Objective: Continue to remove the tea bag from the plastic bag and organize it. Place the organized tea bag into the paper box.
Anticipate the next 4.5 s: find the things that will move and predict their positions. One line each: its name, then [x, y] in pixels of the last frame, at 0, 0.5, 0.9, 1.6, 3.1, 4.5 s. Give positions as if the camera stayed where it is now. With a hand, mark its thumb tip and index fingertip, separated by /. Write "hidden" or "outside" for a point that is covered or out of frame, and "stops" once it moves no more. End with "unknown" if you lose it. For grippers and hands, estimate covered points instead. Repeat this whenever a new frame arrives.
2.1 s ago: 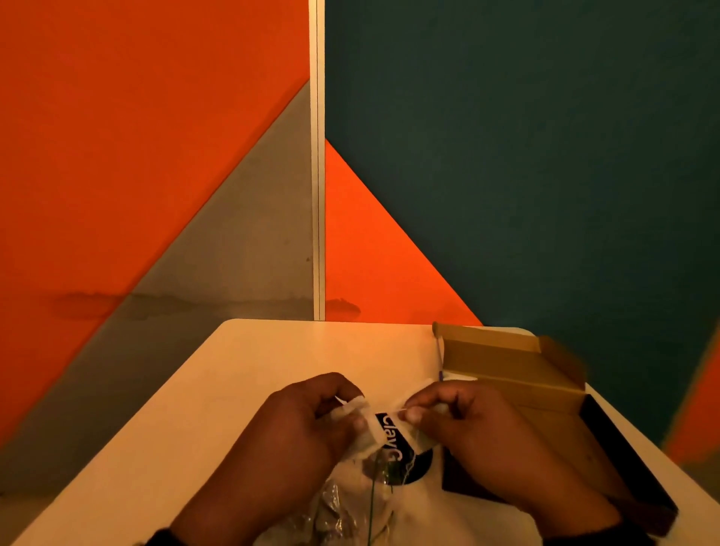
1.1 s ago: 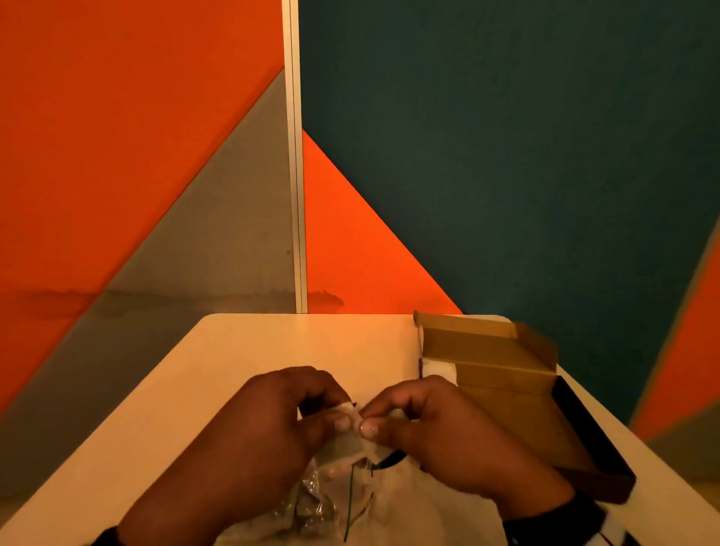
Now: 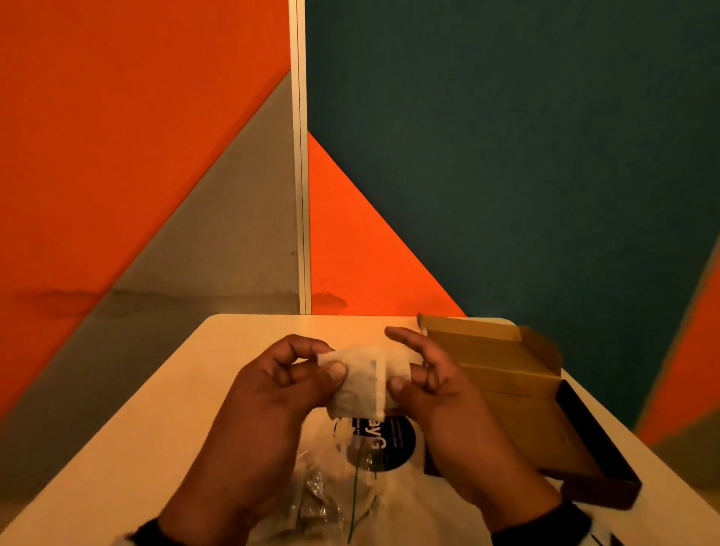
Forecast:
white tea bag: [353, 383] [358, 382] [357, 385] [367, 386] [446, 428] [448, 432]
white tea bag: [394, 379] [379, 395] [377, 393] [376, 390] [447, 421] [447, 422]
left hand: [354, 375]/[338, 363] [345, 367]/[343, 362] [344, 370]/[345, 376] [354, 374]/[347, 381] [342, 462]/[332, 433] [317, 517]/[331, 460]
right hand: [389, 376]/[382, 328] [373, 387]/[365, 340] [366, 387]/[362, 347] [382, 391]/[372, 373] [452, 430]/[466, 434] [375, 513]/[355, 487]

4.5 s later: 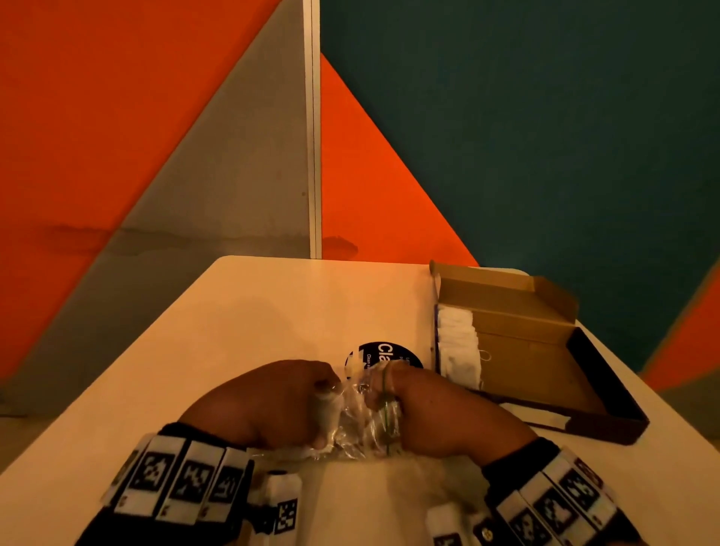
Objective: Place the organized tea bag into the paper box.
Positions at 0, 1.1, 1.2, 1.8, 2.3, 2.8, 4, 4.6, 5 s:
clear plastic zip bag: [351, 422] [355, 421] [355, 424] [367, 417] stops
white tea bag: hidden [434, 358] [427, 350] [405, 317] [402, 326] [394, 337] [396, 370] [378, 353] [372, 351]
white tea bag: hidden [431, 344] [421, 335] [408, 307] [404, 309] [408, 335] [415, 362] [404, 316] [400, 320]
left hand: [330, 436]/[343, 389] [336, 443]/[346, 390] [367, 422]/[362, 365] [386, 320]/[378, 328] [395, 321]/[377, 307] [377, 315]/[390, 300] [398, 338]/[405, 338] [375, 322]/[378, 330] [373, 320]/[374, 326]
right hand: [385, 436]/[366, 413] [424, 361]/[422, 337] [422, 354]/[425, 327] [411, 326]/[410, 294] [410, 300]/[408, 305] [409, 303]/[416, 293] [401, 322]/[422, 302] [448, 291]/[451, 275] [388, 308]/[380, 314]

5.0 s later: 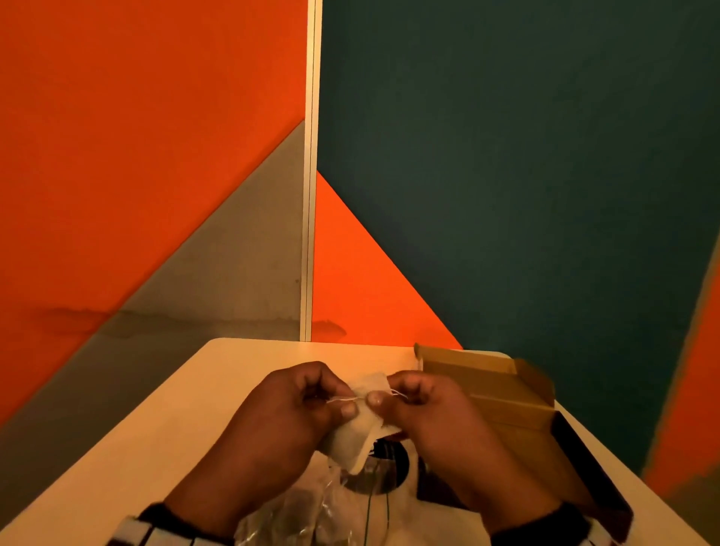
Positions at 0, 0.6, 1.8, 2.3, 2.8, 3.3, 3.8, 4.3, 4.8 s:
white tea bag: [351, 435] [356, 441] [354, 418] [355, 429] [369, 442] [369, 437] [356, 401] [354, 445] [338, 444]
white tea bag: [377, 403] [379, 403] [369, 386] [385, 419] [388, 435] [390, 431] [375, 402] [389, 443] [393, 421]
left hand: [352, 404]/[353, 409] [355, 411]/[358, 413] [351, 392]/[351, 393] [354, 400]/[358, 398] [341, 384]/[345, 396] [323, 379]/[323, 391] [347, 391]/[346, 399] [360, 407]/[370, 418] [340, 404]/[359, 412]
right hand: [367, 391]/[359, 397] [400, 382]/[391, 385] [372, 389]/[356, 358] [359, 395]/[354, 386] [363, 406]/[367, 417] [375, 402]/[371, 411] [384, 382]/[376, 383] [366, 421]/[362, 423] [366, 418]/[359, 397]

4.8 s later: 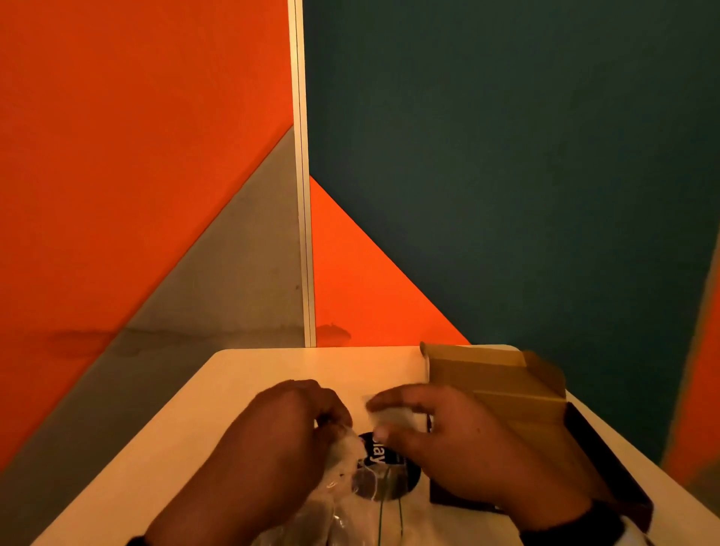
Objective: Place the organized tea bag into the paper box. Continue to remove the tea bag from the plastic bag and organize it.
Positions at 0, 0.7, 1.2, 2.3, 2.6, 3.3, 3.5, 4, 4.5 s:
clear plastic zip bag: [341, 513] [341, 513] [341, 513] [341, 513] [341, 513] [341, 513] [341, 513] [340, 524] [329, 530]
white tea bag: [343, 453] [364, 444] [343, 390] [360, 405] [366, 411] [455, 450] [458, 457] [454, 457] [454, 465]
white tea bag: [398, 426] [405, 432] [382, 441] [375, 407] [375, 412] [456, 444] [458, 450] [454, 448] [451, 456]
left hand: [343, 412]/[362, 419] [346, 432]/[355, 425] [348, 394]/[339, 379] [343, 390]/[333, 365] [350, 397]/[341, 375] [364, 470]/[349, 463] [363, 478]/[348, 468] [319, 530]/[338, 450] [297, 541]/[327, 479]
right hand: [371, 424]/[363, 403] [382, 402]/[373, 412] [367, 413]/[351, 409] [386, 407]/[379, 351] [368, 424]/[374, 365] [463, 456]/[457, 425] [462, 463]/[460, 443] [464, 469]/[467, 432] [436, 435]/[441, 421]

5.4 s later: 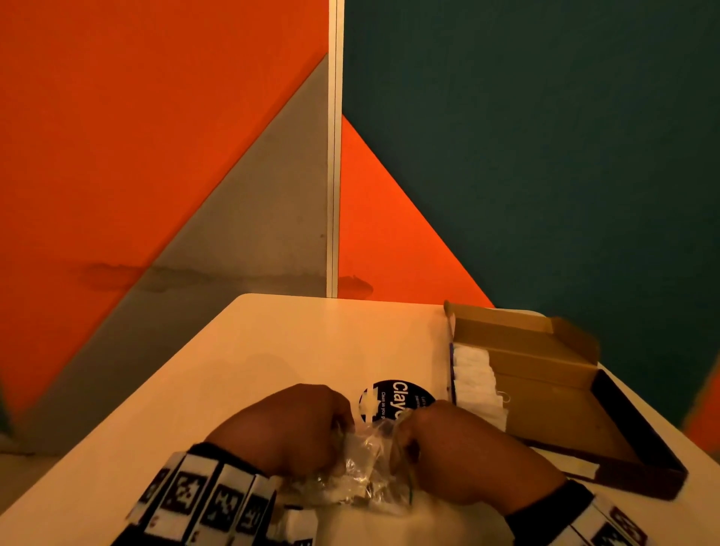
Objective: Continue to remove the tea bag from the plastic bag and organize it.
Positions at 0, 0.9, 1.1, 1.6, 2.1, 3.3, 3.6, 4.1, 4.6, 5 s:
clear plastic zip bag: [358, 466] [358, 463] [356, 464] [358, 467] [359, 465] [360, 465] [360, 465] [365, 461] [368, 458] [358, 452]
left hand: [338, 446]/[356, 432] [338, 455]/[354, 432] [342, 458]/[353, 429] [333, 462]/[351, 429] [334, 456]/[353, 430] [336, 458]/[353, 430] [336, 459]/[353, 430] [337, 459]/[352, 427] [336, 458]/[351, 426] [315, 437]/[336, 419]
right hand: [408, 465]/[394, 470] [398, 450]/[384, 448] [397, 447]/[385, 448] [395, 465]/[370, 432] [397, 477]/[380, 461] [404, 450]/[396, 458] [410, 442]/[404, 451] [400, 476]/[372, 430] [409, 421]/[396, 419] [438, 368]/[431, 369]

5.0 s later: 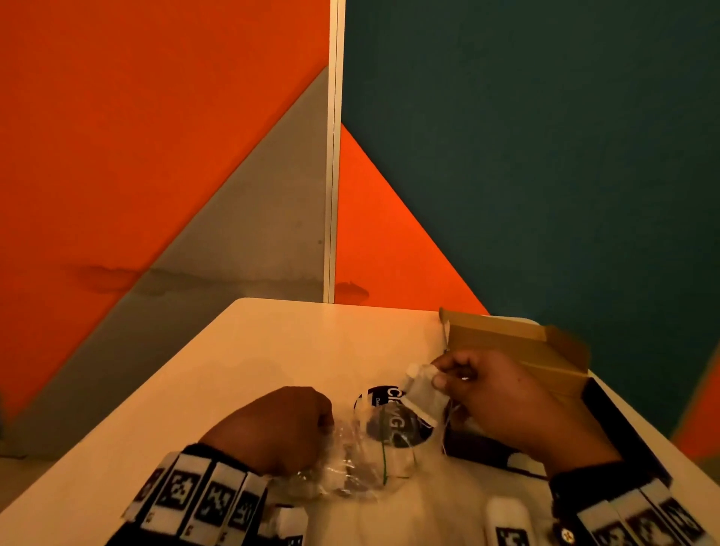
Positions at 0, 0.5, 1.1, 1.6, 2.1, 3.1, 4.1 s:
white tea bag: [425, 394] [403, 374] [379, 360] [396, 380] [398, 368] [384, 367] [387, 354]
left hand: [310, 441]/[331, 424] [430, 370]/[419, 335] [384, 347]/[383, 341] [408, 357]/[407, 353] [404, 355]/[394, 361] [373, 336]/[384, 340] [370, 326]/[379, 322]
right hand: [432, 375]/[425, 375] [414, 361]/[404, 358] [419, 363]/[410, 336] [412, 356]/[417, 367] [416, 366]/[414, 373] [429, 357]/[418, 368] [412, 334]/[418, 294]

